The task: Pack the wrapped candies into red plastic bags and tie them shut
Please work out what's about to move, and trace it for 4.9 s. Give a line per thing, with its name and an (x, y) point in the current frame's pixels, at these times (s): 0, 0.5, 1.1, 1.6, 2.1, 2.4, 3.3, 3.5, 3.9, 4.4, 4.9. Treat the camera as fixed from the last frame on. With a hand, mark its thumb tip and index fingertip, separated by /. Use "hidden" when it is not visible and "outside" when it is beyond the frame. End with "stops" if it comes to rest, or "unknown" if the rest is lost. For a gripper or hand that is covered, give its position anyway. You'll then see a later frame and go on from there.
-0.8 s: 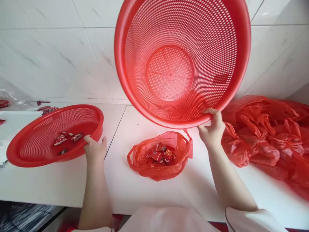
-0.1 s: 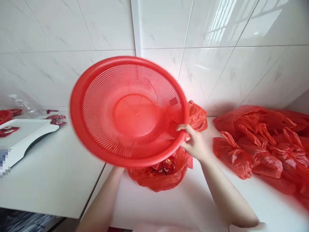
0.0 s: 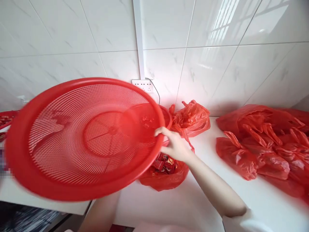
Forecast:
large red mesh basket: (88, 137) (72, 153) (79, 138) stops
smaller red basket with candies: (118, 126) (145, 118) stops
red plastic bag of candies: (164, 169) (164, 169) (164, 169) (161, 163) (165, 150) (157, 151) (159, 142) (160, 143) (162, 144) (163, 142) (174, 146)
right hand: (156, 146)/(155, 138) (101, 159)/(105, 147) (168, 151)/(166, 141) (199, 140)/(199, 136) (179, 112)/(177, 109) (167, 127)/(159, 124) (165, 125)/(158, 122) (165, 128)/(159, 124) (169, 124)/(166, 129) (223, 110)/(201, 132) (237, 111)/(229, 131)

